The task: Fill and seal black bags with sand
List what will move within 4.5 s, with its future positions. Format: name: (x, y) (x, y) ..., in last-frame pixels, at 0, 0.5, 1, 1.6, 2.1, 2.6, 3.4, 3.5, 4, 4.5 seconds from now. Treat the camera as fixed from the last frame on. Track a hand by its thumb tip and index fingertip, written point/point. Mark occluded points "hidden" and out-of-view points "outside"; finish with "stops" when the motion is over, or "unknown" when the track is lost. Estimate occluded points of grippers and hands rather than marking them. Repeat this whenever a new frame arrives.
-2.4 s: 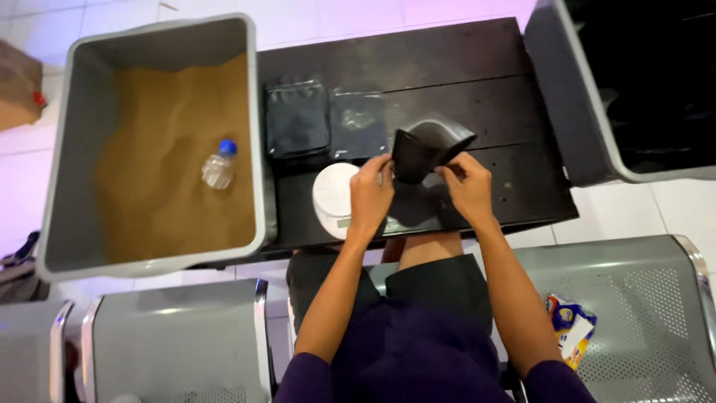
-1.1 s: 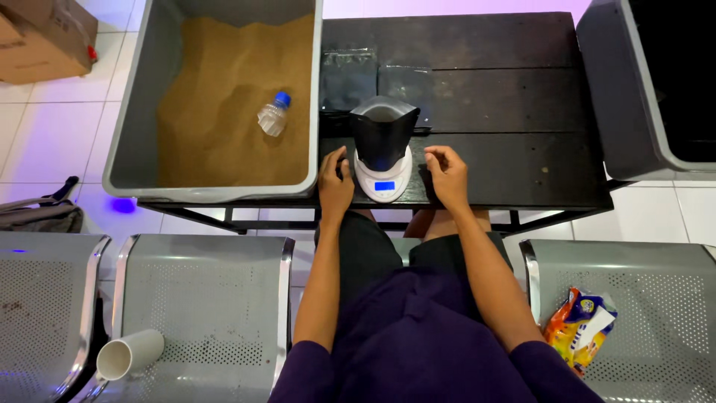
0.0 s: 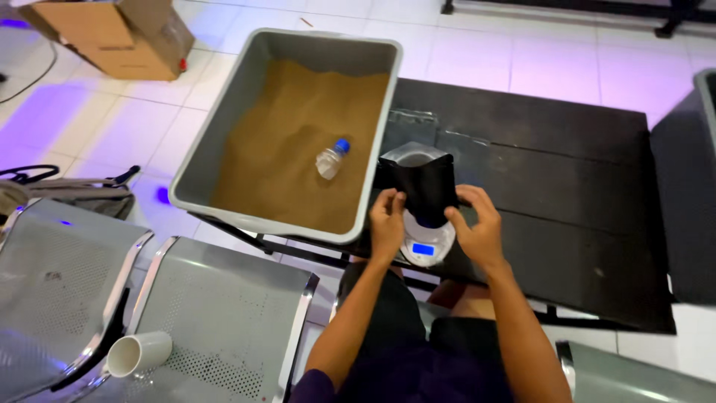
black stand-up pouch: (423, 185) (388, 158) (383, 165) (375, 167) (371, 168) (386, 170) (438, 195) (441, 188) stops
left hand: (400, 195)/(402, 194) (390, 181)/(393, 185) (389, 184)/(396, 185) (388, 185)/(395, 188) (387, 183)/(396, 188) (386, 191)/(388, 190) (399, 201)/(402, 191) (391, 202)/(396, 194) (391, 203)/(396, 199) (390, 207)/(396, 202)
right hand: (446, 205)/(453, 194) (421, 189)/(432, 144) (416, 187)/(412, 144) (412, 187)/(401, 148) (408, 187)/(391, 148) (418, 200)/(422, 160) (450, 218)/(470, 196) (477, 208)/(483, 200) (481, 210)/(482, 205) (480, 215)/(480, 210)

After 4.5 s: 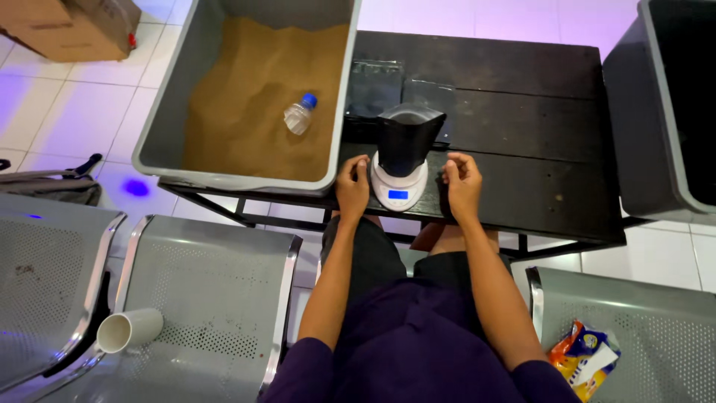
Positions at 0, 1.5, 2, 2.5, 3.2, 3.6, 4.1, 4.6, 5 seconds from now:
plastic bottle scoop with blue cap: (300, 114) (310, 120) (301, 133) (313, 136) (301, 100) (394, 57) (448, 77) (441, 80) (437, 78)
left hand: (362, 162)/(367, 156) (382, 160)/(372, 144) (376, 161)/(369, 144) stops
right hand: (450, 162)/(449, 157) (325, 109)/(309, 100) (307, 113)/(286, 119) (325, 127)/(306, 118) (325, 100)/(313, 78) (418, 61)/(409, 36) (481, 68)/(464, 50) (478, 51)/(462, 47) (479, 39)/(455, 53)

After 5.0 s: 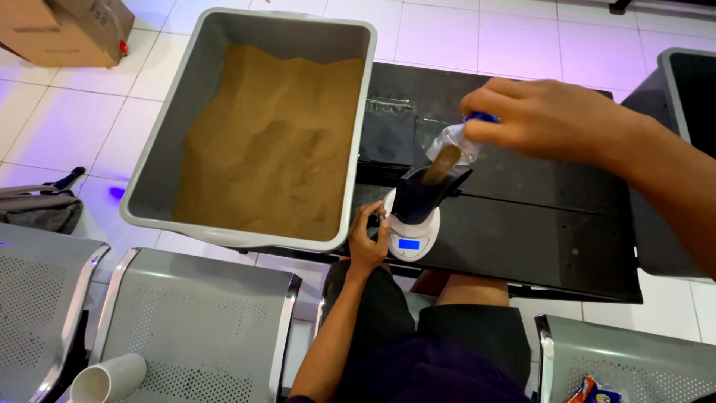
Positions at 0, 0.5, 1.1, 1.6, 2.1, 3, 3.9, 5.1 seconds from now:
black stand-up pouch: (424, 194) (424, 194) (424, 194) (424, 194) (422, 190) (511, 242) (516, 241) (524, 247)
plastic bottle scoop with blue cap: (456, 146) (441, 134) (313, 165) (325, 199) stops
left hand: (383, 220)/(382, 204) (382, 218)/(380, 203) (381, 215)/(378, 199) (382, 218)/(378, 201) (396, 206)/(390, 187) (506, 238)/(511, 218) (512, 231)/(526, 231) (536, 239)/(538, 236)
right hand: (507, 116)/(482, 131) (488, 118)/(460, 133) (327, 165)/(315, 149) (343, 177)/(309, 142) (468, 190)/(468, 171) (519, 246)/(532, 228) (522, 238)/(528, 229) (530, 237)/(538, 235)

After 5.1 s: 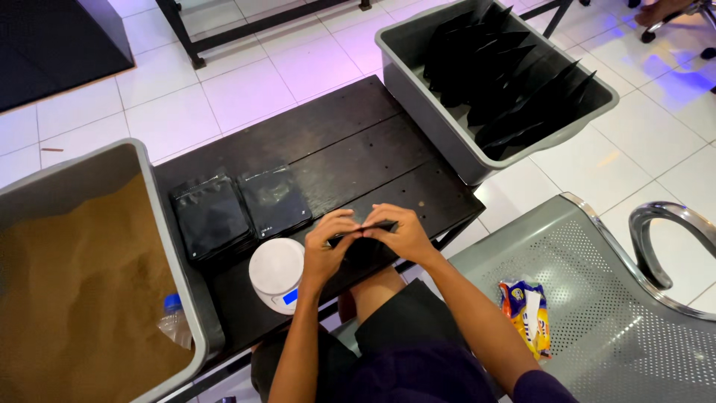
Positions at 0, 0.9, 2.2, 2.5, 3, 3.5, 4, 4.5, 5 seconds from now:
black stand-up pouch: (362, 242) (363, 240) (415, 147) (475, 62) (466, 101) hidden hidden hidden hidden
flat black pouch: (275, 201) (275, 201) (275, 201) (275, 201) (275, 201) (275, 201) (275, 201) (275, 201) (257, 197)
left hand: (361, 231)/(360, 229) (353, 232)/(359, 222) (400, 146)/(404, 126) (465, 74)/(466, 59) (471, 81)/(467, 79) (469, 101)/(461, 74) (337, 158)/(332, 151) (229, 267)/(229, 258) (239, 276)/(240, 264)
right hand: (358, 232)/(363, 226) (370, 229)/(371, 226) (417, 161)/(434, 126) (462, 97)/(485, 54) (443, 122)/(456, 106) (452, 123)/(457, 125) (333, 190)/(337, 192) (258, 234)/(247, 215) (262, 222)/(262, 218)

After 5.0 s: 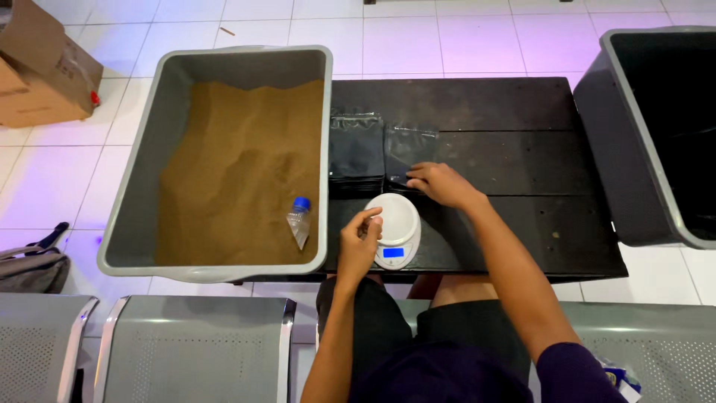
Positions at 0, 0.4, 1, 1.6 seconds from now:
flat black pouch: (409, 154) (421, 217) (434, 220) (433, 241)
left hand: (377, 219)/(380, 209) (382, 205)/(389, 189) (424, 233)/(410, 196) (462, 284)/(438, 223)
right hand: (408, 180)/(407, 176) (438, 221)/(436, 212) (468, 233)/(468, 222) (451, 305)/(450, 262)

